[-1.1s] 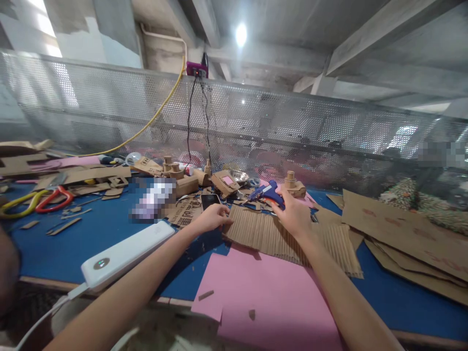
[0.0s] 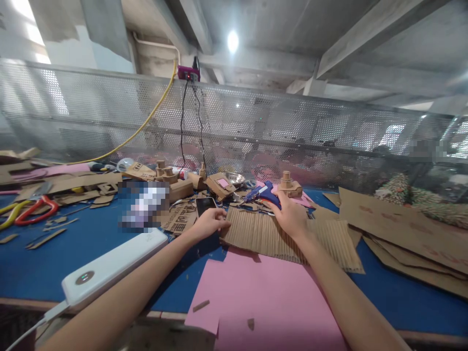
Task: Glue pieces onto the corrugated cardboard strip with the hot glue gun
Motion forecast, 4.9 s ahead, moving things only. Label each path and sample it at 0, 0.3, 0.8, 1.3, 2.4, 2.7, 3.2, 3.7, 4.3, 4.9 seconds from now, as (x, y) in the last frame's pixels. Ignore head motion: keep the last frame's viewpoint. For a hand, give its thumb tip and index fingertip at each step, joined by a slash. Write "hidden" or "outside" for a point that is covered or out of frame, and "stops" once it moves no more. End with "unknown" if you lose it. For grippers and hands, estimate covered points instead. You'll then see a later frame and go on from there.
blue hot glue gun: (264, 193) (264, 193) (264, 192) (263, 192) (263, 193) (264, 193) (263, 193) (262, 193) (266, 191) (273, 189)
right hand: (270, 202)/(273, 195) (270, 201)/(273, 193) (271, 202)/(272, 192) (270, 202)/(272, 191) (270, 203)/(270, 191) (270, 203)/(271, 192) (270, 204)/(271, 192) (270, 203)/(270, 193) (269, 204)/(275, 189) (272, 201)/(282, 190)

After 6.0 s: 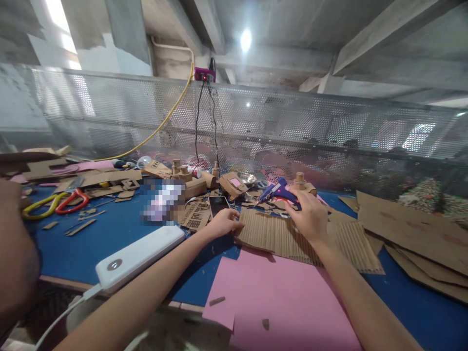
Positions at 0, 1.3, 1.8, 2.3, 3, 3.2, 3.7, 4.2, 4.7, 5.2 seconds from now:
right hand: (288, 202)/(288, 190) (283, 204)/(286, 198) (284, 204)/(284, 197) (285, 203)/(285, 196) (285, 204)/(285, 196) (285, 204)/(285, 196) (283, 204)/(286, 194) (279, 207)/(286, 198) (280, 206)/(287, 196) (285, 203)/(287, 197)

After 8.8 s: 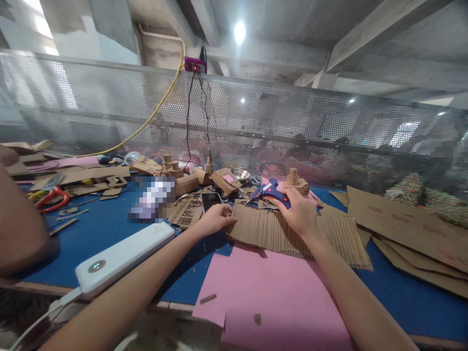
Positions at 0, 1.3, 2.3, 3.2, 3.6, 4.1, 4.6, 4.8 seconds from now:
blue hot glue gun: (270, 190) (270, 190) (271, 191) (283, 208) (283, 213) (296, 217) stops
corrugated cardboard strip: (291, 236) (292, 237) (291, 235) (293, 250) (293, 251) (292, 250) (296, 258) (296, 262)
left hand: (239, 219)/(234, 217) (238, 219)/(234, 217) (240, 220)/(233, 220) (241, 242)/(224, 240) (243, 240)/(226, 237) (244, 230)/(227, 227) (240, 241)/(229, 228) (240, 243)/(229, 229)
right hand: (276, 199)/(279, 192) (276, 200)/(279, 193) (279, 200)/(282, 193) (280, 210)/(289, 211) (281, 217)/(290, 216) (304, 199)/(307, 206) (348, 257)/(342, 246) (354, 264)/(347, 257)

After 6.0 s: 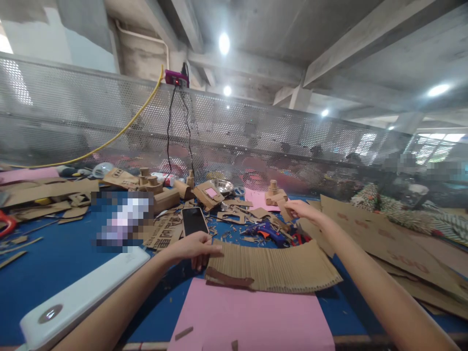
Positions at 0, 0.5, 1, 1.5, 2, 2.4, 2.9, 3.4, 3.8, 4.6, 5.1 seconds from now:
narrow cardboard cutout piece: (284, 210) (244, 211) (236, 221) (229, 223) (229, 217) (235, 222) (232, 225) (231, 234) (231, 237) stops
left hand: (223, 251)/(207, 249) (237, 220)/(234, 223) (229, 220)/(229, 213) (233, 235)/(239, 217) (232, 228)/(234, 218) (228, 224)/(228, 217) (225, 228)/(224, 228) (223, 234)/(222, 234) (221, 238)/(220, 238) stops
right hand: (284, 204)/(283, 212) (242, 212)/(240, 211) (238, 229)/(241, 231) (230, 244)/(231, 223) (235, 230)/(234, 214) (239, 223)/(235, 218) (238, 228)/(237, 226) (237, 236)/(245, 240) (237, 239)/(246, 243) (237, 243)/(243, 247) (241, 242)/(242, 243)

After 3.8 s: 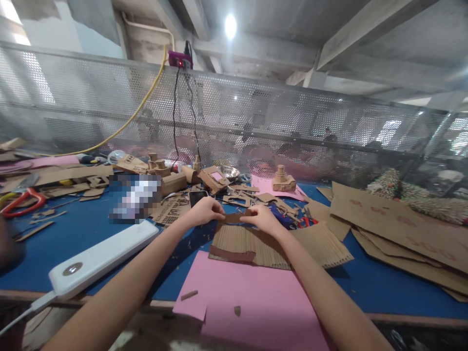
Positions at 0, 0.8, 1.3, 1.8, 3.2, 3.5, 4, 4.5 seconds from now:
corrugated cardboard strip: (273, 249) (273, 249) (273, 249) (273, 249) (283, 247) stops
right hand: (241, 219)/(250, 224) (241, 223)/(247, 227) (245, 222)/(246, 224) (246, 223)/(247, 224) (236, 223)/(233, 224) (236, 224)/(234, 225) (236, 225)/(233, 224) (243, 221)/(239, 222)

